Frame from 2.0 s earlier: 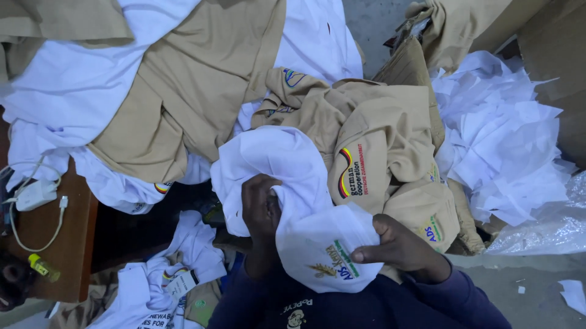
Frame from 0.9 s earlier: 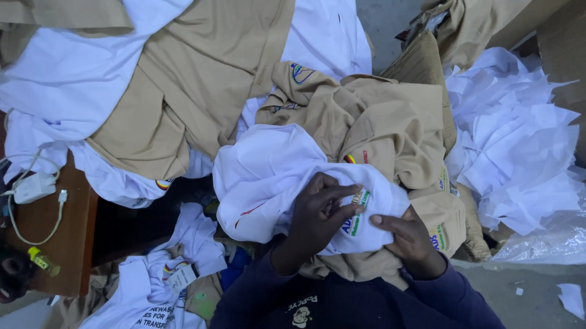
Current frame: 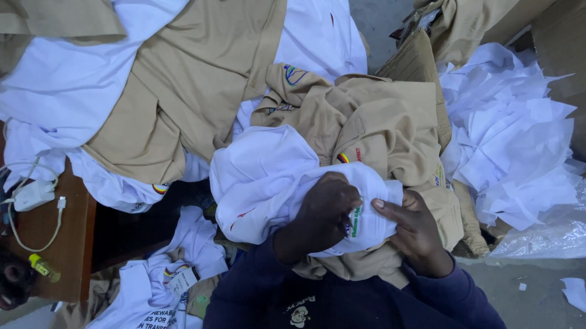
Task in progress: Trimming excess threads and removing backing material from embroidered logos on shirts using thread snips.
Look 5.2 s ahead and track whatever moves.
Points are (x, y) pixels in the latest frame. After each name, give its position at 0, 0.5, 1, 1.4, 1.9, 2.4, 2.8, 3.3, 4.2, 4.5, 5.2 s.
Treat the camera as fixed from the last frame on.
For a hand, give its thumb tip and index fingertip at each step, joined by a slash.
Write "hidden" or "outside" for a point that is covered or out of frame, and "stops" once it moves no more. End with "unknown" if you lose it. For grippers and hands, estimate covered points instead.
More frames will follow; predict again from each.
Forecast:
dark metal thread snips: (346, 225) (310, 210) (331, 201) (357, 220) (363, 217) (348, 215) (352, 229) (336, 225) (350, 216) stops
left hand: (356, 202)/(356, 201) (316, 200)/(305, 178) (346, 204)/(342, 180) (348, 216)/(368, 209) (371, 212)/(373, 211) (355, 203)/(359, 202) (339, 218)/(342, 218) (343, 212)/(334, 220) (351, 225)/(349, 202) (349, 222)/(353, 203) (351, 225)/(349, 199)
right hand: (373, 204)/(368, 203) (378, 197)/(368, 193) (373, 195)/(376, 179) (392, 191)/(378, 185) (408, 197)/(384, 179) (371, 199)/(374, 194) (369, 206)/(363, 195) (377, 206)/(371, 192) stops

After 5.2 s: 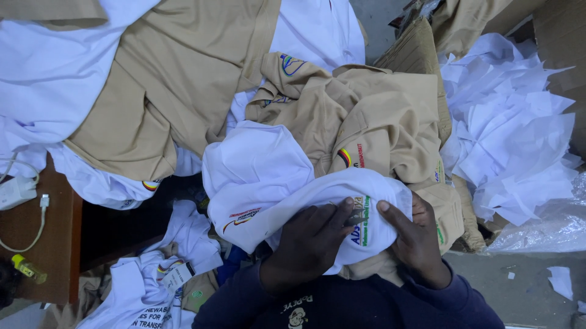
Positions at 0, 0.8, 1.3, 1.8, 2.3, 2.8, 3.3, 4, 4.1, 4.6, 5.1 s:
dark metal thread snips: (350, 218) (351, 213) (352, 212) (351, 213) (353, 210) (356, 211) (355, 212) (358, 212) (354, 213) (360, 211) (359, 212)
left hand: (353, 226)/(352, 200) (350, 223)/(354, 199) (347, 223)/(354, 199) (346, 216)/(361, 200) (347, 216)/(361, 200) (354, 220)/(358, 200) (351, 221)/(358, 206) (353, 217)/(362, 202) (351, 217)/(358, 204) (344, 217)/(360, 204) (350, 218)/(361, 205)
right hand: (380, 203)/(374, 188) (382, 202)/(374, 188) (383, 203)/(375, 190) (379, 198)/(382, 199) (380, 198)/(382, 197) (381, 199)/(375, 195) (383, 198)/(374, 193) (381, 201)/(380, 209) (383, 203)/(379, 206) (382, 208)/(375, 206) (384, 206)/(374, 200)

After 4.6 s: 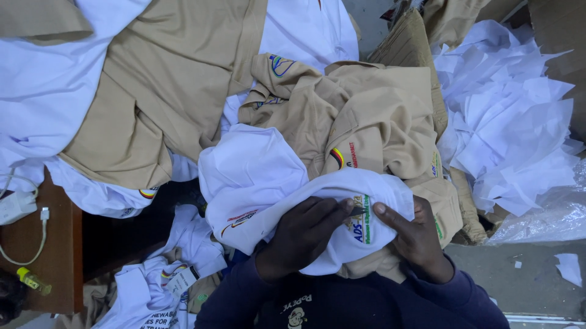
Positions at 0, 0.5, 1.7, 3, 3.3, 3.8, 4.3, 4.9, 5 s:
dark metal thread snips: (352, 212) (351, 214) (349, 217) (354, 227) (354, 227) (356, 227) (355, 223) (355, 229) (358, 229)
left hand: (336, 218)/(351, 205) (342, 219)/(352, 206) (343, 222)/(352, 212) (353, 235)/(355, 213) (353, 235)/(356, 213) (346, 231)/(359, 219) (354, 230)/(358, 214) (355, 238)/(358, 217) (358, 238)/(361, 217)

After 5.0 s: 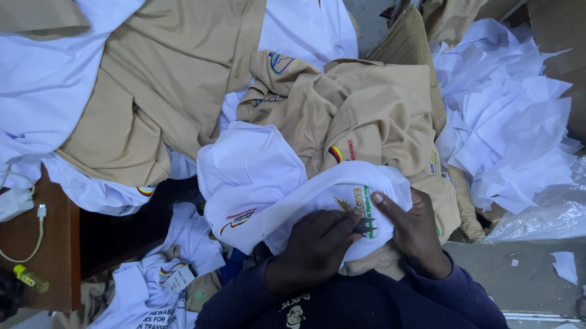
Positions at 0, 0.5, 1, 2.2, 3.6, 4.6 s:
dark metal thread snips: (357, 226) (354, 226) (353, 226) (354, 223) (351, 243) (340, 237)
left hand: (357, 235)/(360, 213) (353, 234)/(357, 215) (353, 236)/(357, 215) (347, 229)/(359, 216) (352, 248)/(349, 227) (344, 245)/(339, 222)
right hand: (375, 195)/(371, 198) (377, 196)/(371, 196) (377, 196)/(373, 201) (377, 200)/(377, 209) (383, 240)/(384, 218) (386, 243)/(391, 227)

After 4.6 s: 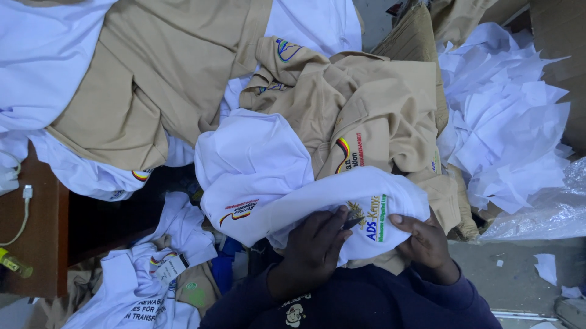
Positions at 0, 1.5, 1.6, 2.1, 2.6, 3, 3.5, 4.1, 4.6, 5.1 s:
dark metal thread snips: (346, 225) (342, 220) (344, 220) (347, 219) (345, 221) (341, 220) (333, 218) (332, 216) (334, 214) (337, 216)
left hand: (349, 234)/(346, 210) (346, 227)/(344, 209) (346, 227)/(346, 210) (350, 228)/(343, 212) (349, 230)/(342, 212) (347, 228)/(340, 208) (336, 226)/(334, 210) (337, 222)/(332, 209) (337, 218)/(336, 206) (338, 223)/(334, 206)
right hand: (387, 235)/(393, 218) (394, 215)/(369, 188) (394, 216)/(371, 187) (394, 218)/(375, 189) (398, 219)/(374, 190) stops

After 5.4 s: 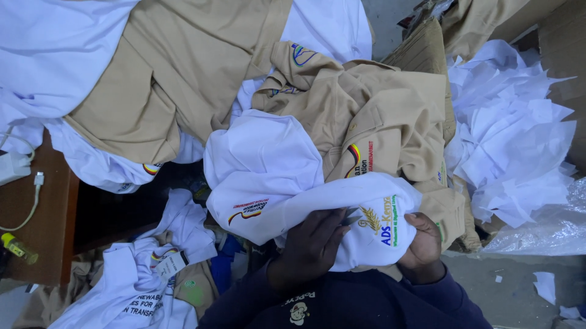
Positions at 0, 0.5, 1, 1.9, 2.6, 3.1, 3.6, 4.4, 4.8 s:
left hand: (347, 227)/(344, 209) (347, 227)/(346, 208) (347, 223)/(351, 209) (350, 233)/(349, 213) (359, 232)/(353, 213) (355, 231)/(352, 217) (357, 236)/(354, 215) (354, 233)/(351, 216) (354, 229)/(354, 214)
right hand: (408, 216)/(383, 195) (409, 217)/(383, 196) (407, 217)/(380, 196) (406, 219)/(380, 194) (399, 225)/(385, 200) (400, 223)/(382, 197) (399, 224)/(381, 195) (396, 228)/(397, 207) (393, 234)/(396, 228)

